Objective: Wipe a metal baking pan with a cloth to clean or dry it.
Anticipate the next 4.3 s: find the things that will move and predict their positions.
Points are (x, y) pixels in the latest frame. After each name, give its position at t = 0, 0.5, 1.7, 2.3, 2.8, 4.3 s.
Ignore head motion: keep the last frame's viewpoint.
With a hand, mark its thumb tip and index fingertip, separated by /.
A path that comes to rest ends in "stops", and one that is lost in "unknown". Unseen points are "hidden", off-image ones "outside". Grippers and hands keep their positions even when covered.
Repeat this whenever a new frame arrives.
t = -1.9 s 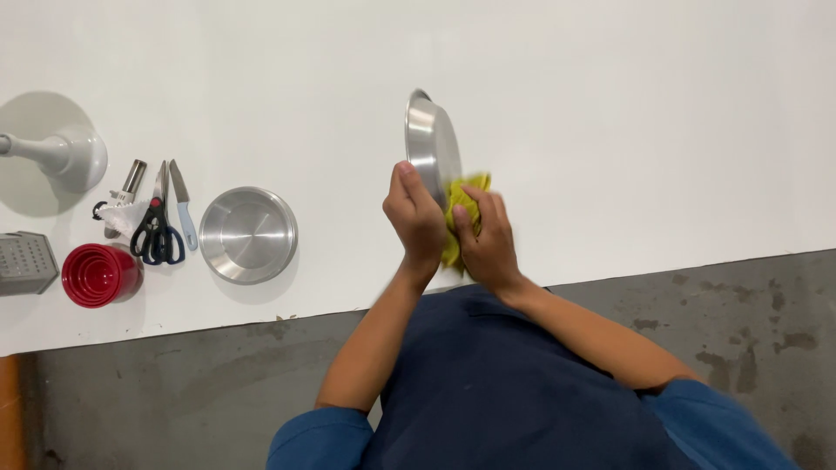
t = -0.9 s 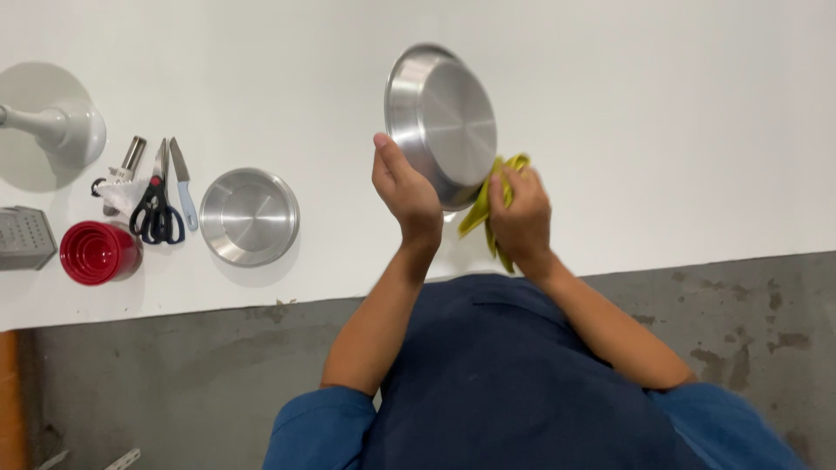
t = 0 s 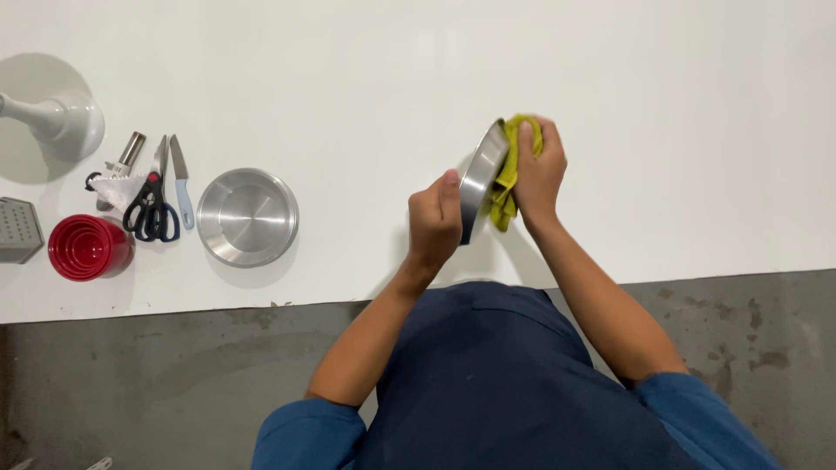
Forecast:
round metal pie pan: (482, 178) (485, 181) (464, 191) (464, 198) (379, 153) (658, 221)
yellow-green cloth: (512, 170) (523, 201) (550, 213) (480, 154) (486, 236) (450, 229)
left hand: (452, 171)/(469, 194) (497, 215)/(480, 229) (405, 195)/(415, 177) (425, 194)/(428, 175) (325, 178)/(334, 156) (217, 197)/(260, 133)
right hand: (518, 129)/(513, 125) (558, 141)/(510, 139) (532, 214)/(553, 190) (472, 173)/(471, 154) (472, 231)/(471, 212) (613, 175)/(586, 190)

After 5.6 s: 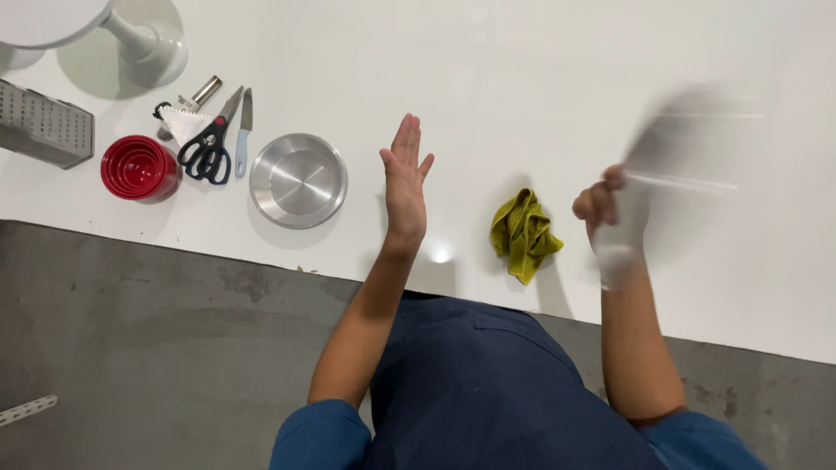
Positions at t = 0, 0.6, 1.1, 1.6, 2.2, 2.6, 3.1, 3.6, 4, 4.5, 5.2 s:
round metal pie pan: (673, 183) (521, 165) (543, 161) (562, 166) (530, 181) (689, 159) (667, 177) (721, 244) (739, 246) (503, 176) (440, 156)
left hand: (381, 152)/(407, 115) (371, 117)/(401, 89) (380, 95)/(411, 75) (380, 98)/(410, 81) (391, 108)/(419, 92) (385, 111)/(413, 96) (377, 109)/(406, 95) (383, 117)/(410, 108) (390, 118)/(415, 114) (442, 156)/(464, 165) (383, 109)/(401, 139)
right hand: (661, 175)/(636, 187) (609, 150)/(577, 160) (613, 151)/(586, 160) (604, 159)/(581, 169) (600, 163)/(585, 168) (648, 156)/(612, 165) (645, 163)/(621, 179) (679, 173)/(647, 187) (666, 184)/(639, 193) (584, 162)/(555, 183) (572, 163)/(562, 159)

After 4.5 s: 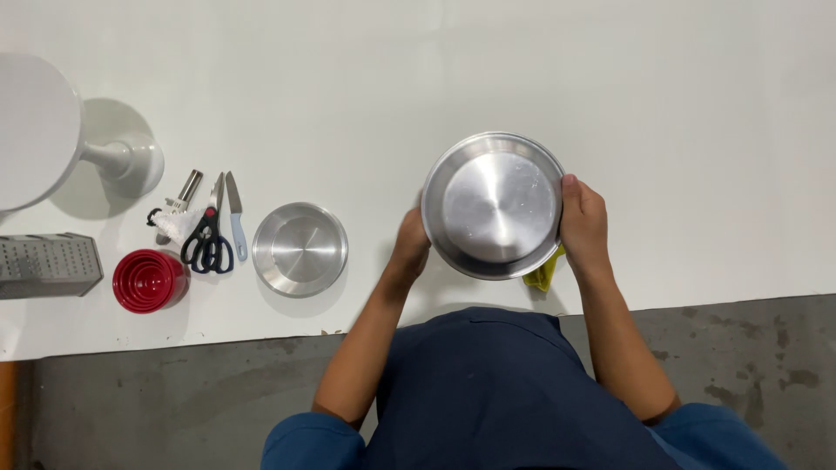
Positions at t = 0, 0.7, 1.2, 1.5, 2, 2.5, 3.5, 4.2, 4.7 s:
round metal pie pan: (495, 205) (429, 201) (422, 216) (252, 242) (264, 254) (422, 223) (413, 208) (309, 223) (391, 196)
left hand: (431, 201)/(454, 199) (362, 174)/(387, 195) (374, 189)/(384, 205) (335, 197)/(356, 198) (326, 195)/(345, 215) (358, 203)/(374, 208) (381, 176)/(393, 200) (344, 188)/(367, 202) (359, 182)/(378, 204)
right hand: (572, 176)/(549, 201) (561, 182)/(549, 173) (559, 185)/(556, 175) (561, 188)/(554, 181) (546, 192)/(540, 184) (547, 195)/(541, 189) (548, 198)/(543, 190) (550, 201)/(544, 192) (550, 205)/(545, 196)

